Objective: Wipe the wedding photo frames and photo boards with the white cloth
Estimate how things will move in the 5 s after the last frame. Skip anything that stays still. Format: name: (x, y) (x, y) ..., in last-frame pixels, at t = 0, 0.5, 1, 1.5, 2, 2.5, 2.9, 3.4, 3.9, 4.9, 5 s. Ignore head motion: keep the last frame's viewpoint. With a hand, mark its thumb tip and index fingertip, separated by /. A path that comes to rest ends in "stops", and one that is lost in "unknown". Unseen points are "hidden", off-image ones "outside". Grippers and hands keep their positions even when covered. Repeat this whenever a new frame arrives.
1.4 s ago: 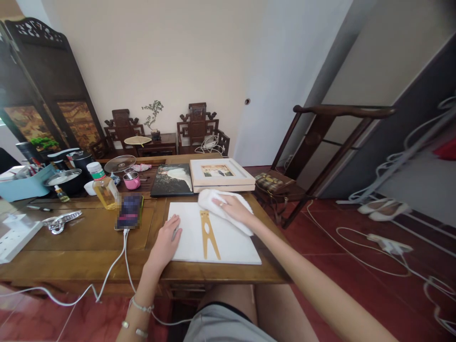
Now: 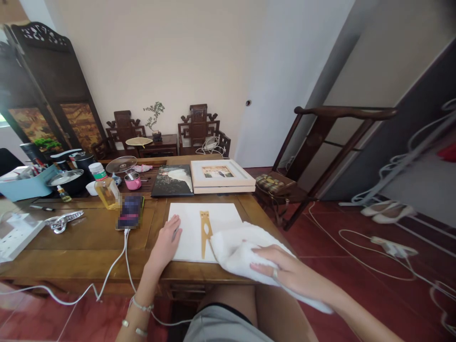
fluffy white cloth: (251, 253) (232, 207) (247, 251) (221, 210) (221, 249) (211, 213) (213, 249) (206, 208) (208, 235) (247, 221) (249, 231)
left hand: (181, 229)/(185, 220) (181, 229)/(184, 220) (181, 229)/(184, 220) (181, 229)/(184, 220) (181, 230)/(184, 220) (181, 229)/(184, 220) (179, 229)/(184, 220) (175, 222)/(179, 215) (181, 227)/(183, 217) stops
right hand: (250, 262)/(250, 269) (222, 201)/(220, 207) (244, 263)/(237, 259) (209, 204)/(209, 212) (216, 273)/(214, 279) (197, 219)/(196, 225) (205, 267)/(202, 271) (191, 219)/(188, 220) (207, 253)/(204, 253) (234, 223)/(230, 229) (238, 240)/(235, 246)

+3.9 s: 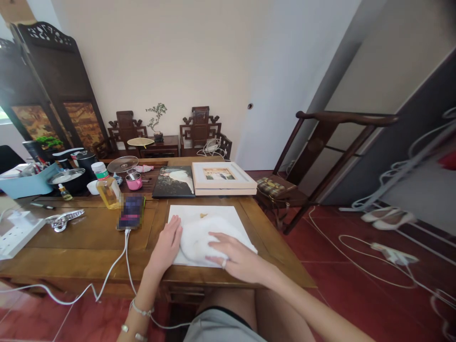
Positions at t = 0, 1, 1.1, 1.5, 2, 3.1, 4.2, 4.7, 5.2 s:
fluffy white cloth: (210, 237) (249, 224) (251, 234) (251, 238) (238, 212) (244, 223) (238, 249) (218, 210) (226, 249)
right hand: (208, 255)/(205, 255) (236, 226)/(232, 231) (240, 243)/(237, 249) (240, 250)/(238, 256) (227, 218)/(225, 222) (238, 224)/(234, 224) (263, 286)/(227, 282) (222, 230)/(201, 224) (237, 282)/(208, 278)

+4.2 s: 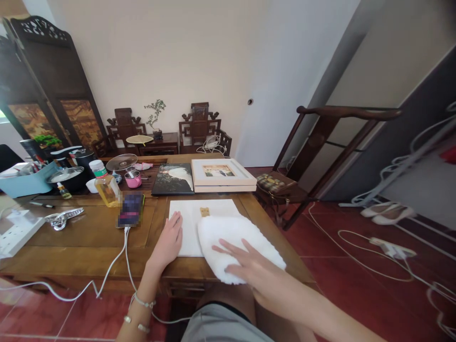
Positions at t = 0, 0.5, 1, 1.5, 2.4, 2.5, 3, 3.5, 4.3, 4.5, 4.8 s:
fluffy white cloth: (237, 245) (218, 207) (225, 246) (208, 211) (195, 217) (200, 227) (212, 212) (203, 204) (247, 232) (233, 206) (233, 206)
left hand: (182, 229)/(186, 217) (182, 228)/(186, 217) (182, 229)/(186, 217) (181, 227)/(185, 215) (172, 217)/(175, 207) (170, 217)/(175, 207) (184, 226)/(186, 217) (182, 227)/(185, 218) unknown
right hand: (262, 281)/(227, 277) (222, 227)/(201, 221) (236, 278)/(207, 274) (208, 233)/(189, 227) (193, 243)/(178, 237) (198, 256)/(180, 252) (216, 229)/(197, 224) (202, 208)/(189, 208) (265, 256)/(239, 250) (242, 220)/(225, 216) (242, 220)/(224, 216)

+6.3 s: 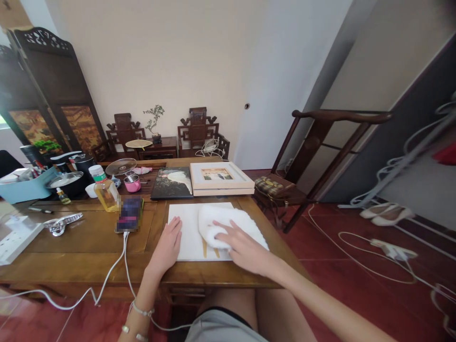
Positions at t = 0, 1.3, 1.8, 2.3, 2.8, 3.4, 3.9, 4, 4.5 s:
fluffy white cloth: (229, 227) (213, 214) (214, 239) (200, 231) (214, 220) (204, 206) (247, 223) (249, 236) (229, 205)
left hand: (182, 233)/(185, 222) (182, 233)/(186, 222) (181, 233)/(186, 222) (171, 222)/(174, 213) (184, 232)/(186, 222) stops
right hand: (237, 251)/(213, 242) (208, 234)/(194, 227) (218, 266)/(197, 260) (197, 254)/(182, 249) (219, 242)/(202, 237) (204, 213)/(194, 214) (256, 243)/(234, 236) (265, 259)/(238, 251) (238, 218)/(222, 214)

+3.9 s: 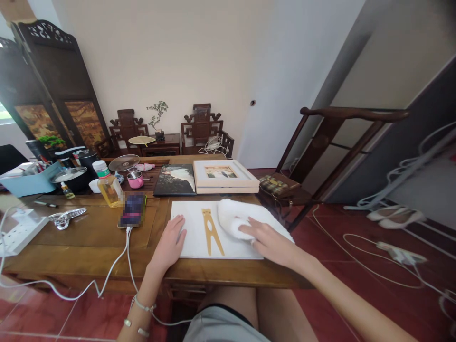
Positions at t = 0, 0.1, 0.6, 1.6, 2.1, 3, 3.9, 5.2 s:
fluffy white cloth: (251, 221) (253, 235) (232, 203) (233, 203) (261, 253) (233, 235) (229, 237) (218, 225)
right hand: (259, 242)/(238, 234) (269, 258)/(241, 249) (242, 217)/(225, 212) (239, 215)/(225, 216) (283, 278)/(256, 282) (245, 263)/(219, 260) (227, 264)/(209, 262) (220, 245)/(204, 241)

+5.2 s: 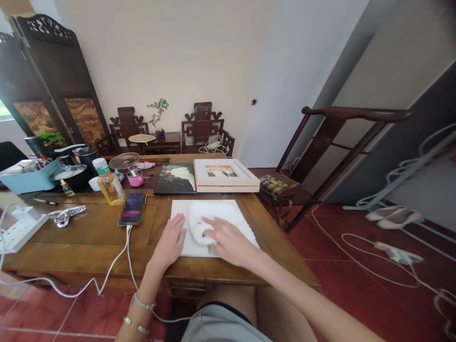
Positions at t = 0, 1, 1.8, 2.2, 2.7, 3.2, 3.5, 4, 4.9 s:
fluffy white cloth: (218, 223) (216, 213) (238, 204) (259, 247) (234, 202) (260, 249) (236, 210) (244, 241) (232, 244)
right hand: (221, 243)/(205, 239) (216, 227)/(202, 225) (240, 213)/(224, 211) (282, 271)/(252, 265) (239, 210)/(225, 207) (280, 275)/(252, 266) (240, 221)/(226, 220) (259, 271)/(231, 268) (242, 275)/(218, 272)

